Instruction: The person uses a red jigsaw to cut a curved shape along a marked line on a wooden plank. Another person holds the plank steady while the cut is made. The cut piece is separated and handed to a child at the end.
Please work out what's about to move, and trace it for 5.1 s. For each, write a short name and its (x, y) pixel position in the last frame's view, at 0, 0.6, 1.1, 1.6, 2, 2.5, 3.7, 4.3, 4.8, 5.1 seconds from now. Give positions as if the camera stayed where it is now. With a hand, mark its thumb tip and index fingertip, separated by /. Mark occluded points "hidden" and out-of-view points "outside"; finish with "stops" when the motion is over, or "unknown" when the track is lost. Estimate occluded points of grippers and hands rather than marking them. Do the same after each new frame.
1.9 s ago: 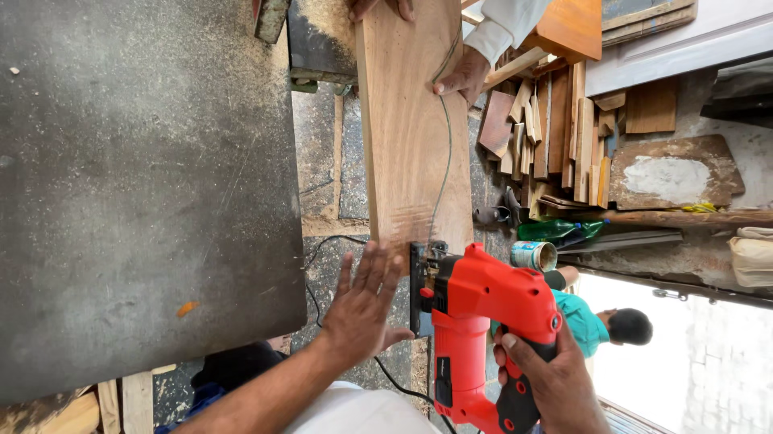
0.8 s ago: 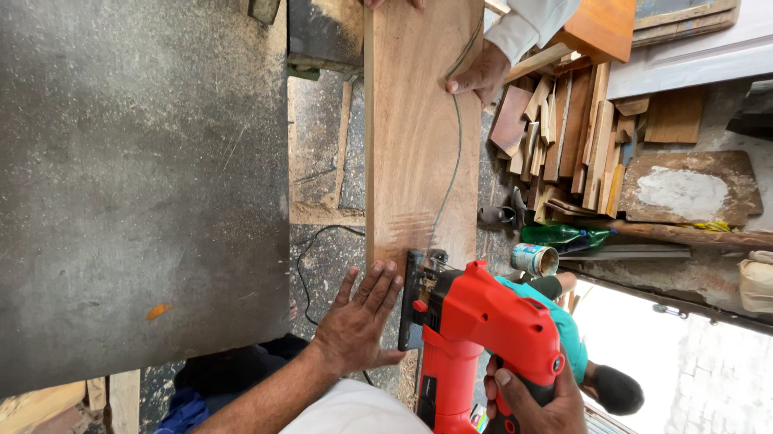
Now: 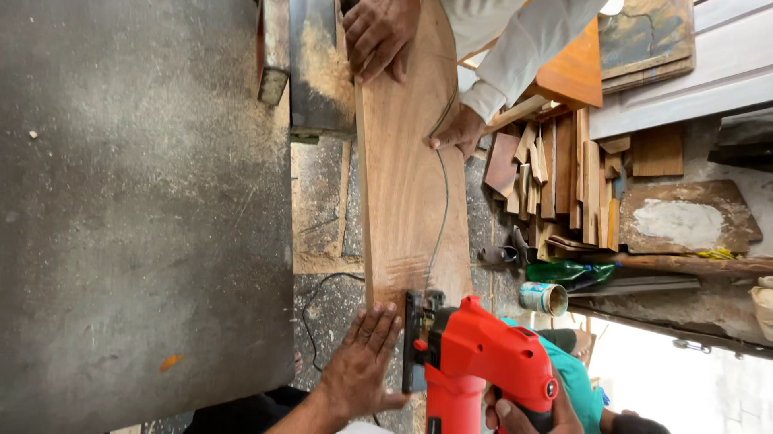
red jigsaw: (477, 359) (479, 370) (475, 371) (475, 371) (470, 370) (466, 371) (471, 379) (468, 382) (473, 378) (475, 380)
wooden plank with curved marked line: (411, 175) (410, 181) (411, 183) (406, 187) (403, 186) (399, 186) (398, 188) (401, 184) (405, 183) (406, 192)
left hand: (423, 402)/(399, 307) (416, 406)/(403, 310) (422, 402)/(412, 305) (414, 405)/(406, 312) (407, 400)/(402, 312) (405, 398)/(400, 312) (402, 404)/(392, 320) (405, 395)/(394, 315) (411, 395)/(402, 310) (403, 398)/(401, 315)
right hand: (501, 401)/(510, 346) (503, 411)/(525, 359) (502, 414)/(525, 357) (502, 421)/(522, 359) (497, 421)/(522, 360) (493, 423)/(514, 363) (499, 424)/(508, 382) outside/(511, 390) (502, 431)/(511, 385) outside/(515, 399)

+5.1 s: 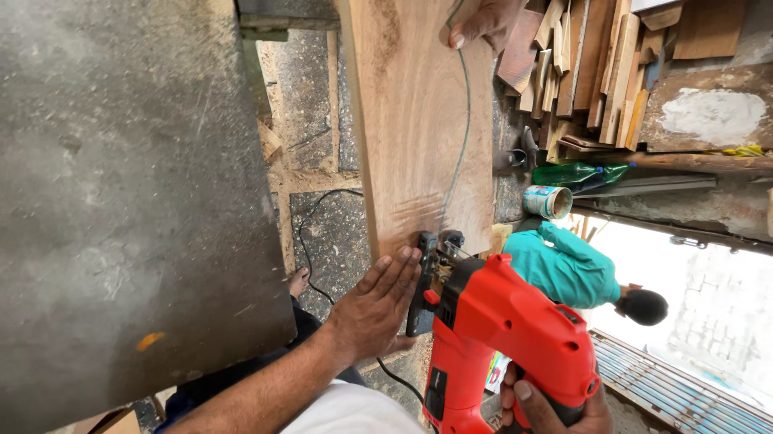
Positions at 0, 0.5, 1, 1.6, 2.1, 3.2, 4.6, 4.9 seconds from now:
red jigsaw: (498, 323) (494, 314) (494, 318) (500, 319) (502, 318) (499, 319) (486, 281) (494, 304)
wooden plank with curved marked line: (425, 111) (421, 103) (425, 96) (426, 94) (426, 96) (421, 106) (425, 62) (427, 77)
left hand: (420, 342)/(417, 259) (422, 340)/(417, 252) (423, 334)/(421, 251) (431, 336)/(426, 248) (431, 337)/(427, 249) (604, 413)/(605, 324) (420, 181)/(389, 178) (422, 186)/(395, 179)
right hand: (525, 386)/(541, 342) (522, 371)/(535, 334) (524, 376)/(548, 323) (530, 369)/(548, 319) (531, 375)/(563, 313) (524, 345)/(545, 289) (503, 313)/(534, 259) (508, 334)/(527, 293)

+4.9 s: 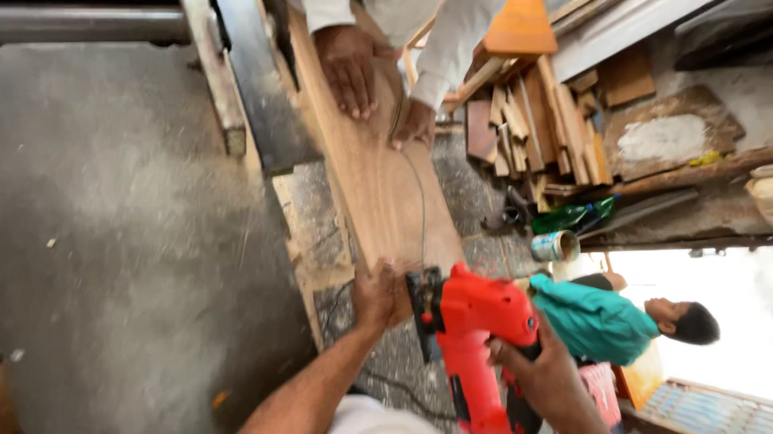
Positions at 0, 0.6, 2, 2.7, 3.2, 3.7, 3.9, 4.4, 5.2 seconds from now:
red jigsaw: (477, 323) (461, 261) (447, 232) (455, 226) (462, 234) (458, 231) (458, 231) (454, 236) (465, 239)
wooden plank with curved marked line: (380, 175) (370, 118) (355, 111) stops
left hand: (393, 243)/(380, 246) (378, 176)/(366, 191) (507, 169)/(504, 153) (442, 265)/(450, 252) (445, 272)/(446, 258) (443, 271)/(447, 257) (441, 269)/(446, 256) (444, 275)/(448, 262) (439, 275)/(446, 256)
right hand: (492, 343)/(502, 309) (467, 264)/(484, 230) (509, 263)/(515, 245) (484, 245)/(495, 221) (497, 264)/(509, 229) (490, 262)/(500, 225) (491, 263)/(502, 228) (484, 262)/(495, 240) (505, 274)/(518, 240)

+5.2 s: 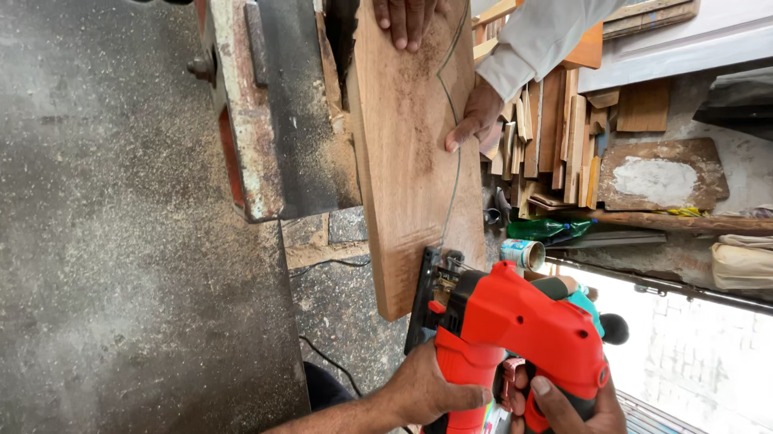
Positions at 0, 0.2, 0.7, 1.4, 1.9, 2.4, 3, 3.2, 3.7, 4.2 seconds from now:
left hand: (485, 398)/(485, 354) (485, 399)/(486, 354) (489, 401)/(490, 358) (493, 397)/(500, 359) (492, 396)/(497, 358) (493, 394)/(500, 355) (494, 392)/(500, 355) (494, 391)/(500, 352) (496, 389)/(502, 354) (499, 385)/(501, 353)
right hand: (542, 382)/(559, 338) (541, 385)/(557, 342) (542, 385)/(559, 336) (544, 387)/(560, 337) (547, 386)/(563, 329) (549, 385)/(565, 329) (548, 383)/(570, 327) (548, 383)/(566, 324) (550, 381)/(557, 328) (550, 377)/(561, 332)

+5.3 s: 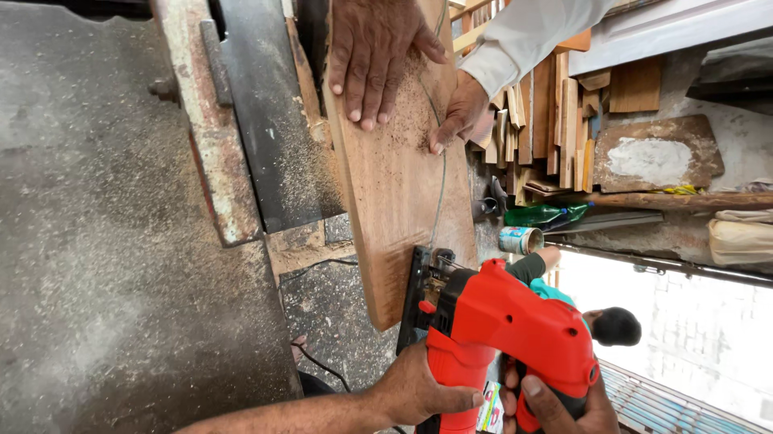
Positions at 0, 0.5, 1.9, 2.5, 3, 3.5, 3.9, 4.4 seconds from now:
red jigsaw: (498, 332) (501, 336) (482, 348) (494, 335) (496, 334) (498, 330) (496, 325) (499, 323)
left hand: (479, 403)/(478, 359) (476, 401)/(482, 349) (469, 403)/(469, 369) (476, 387)/(480, 346) (479, 387)/(479, 337) (484, 382)/(481, 335) (483, 378)/(481, 334) (484, 375)/(485, 334)
right hand: (533, 386)/(529, 351) (532, 395)/(538, 351) (499, 385)/(512, 337) (526, 392)/(529, 359) (529, 396)/(536, 361) (530, 389)/(535, 352) (528, 383)/(537, 346) (532, 381)/(537, 344)

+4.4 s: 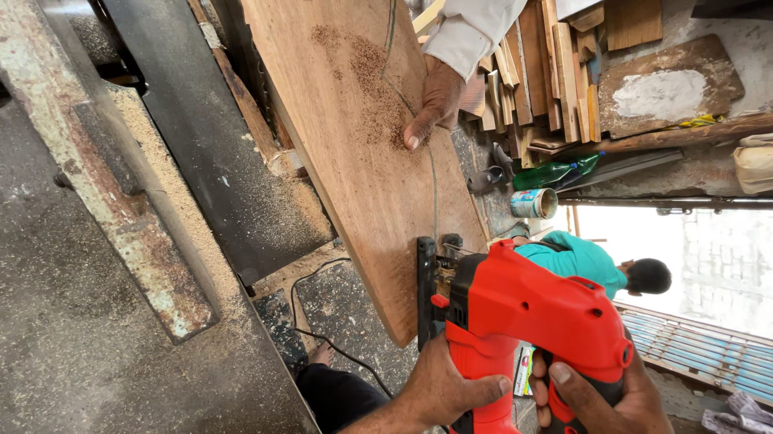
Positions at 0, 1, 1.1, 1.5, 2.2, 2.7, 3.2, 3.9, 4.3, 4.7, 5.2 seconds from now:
red jigsaw: (517, 318) (520, 313) (519, 312) (519, 310) (520, 307) (520, 305) (522, 301) (522, 297) (515, 303) (512, 308) (527, 310)
left hand: (506, 385)/(503, 334) (506, 380)/(503, 330) (506, 379)/(501, 330) (509, 379)/(501, 330) (509, 375)/(501, 325) (507, 373)/(501, 324) (508, 371)/(502, 321) (507, 367)/(504, 322) (505, 379)/(503, 335) (495, 381)/(495, 344) (505, 377)/(505, 330)
right hand: (562, 372)/(562, 330) (565, 364)/(562, 323) (565, 364)/(562, 321) (565, 362)/(567, 321) (566, 360)/(565, 316) (565, 357)/(562, 313) (566, 354)/(560, 311) (565, 348)/(559, 306) (560, 351)/(560, 309) (560, 360)/(549, 318) (580, 366)/(573, 318)

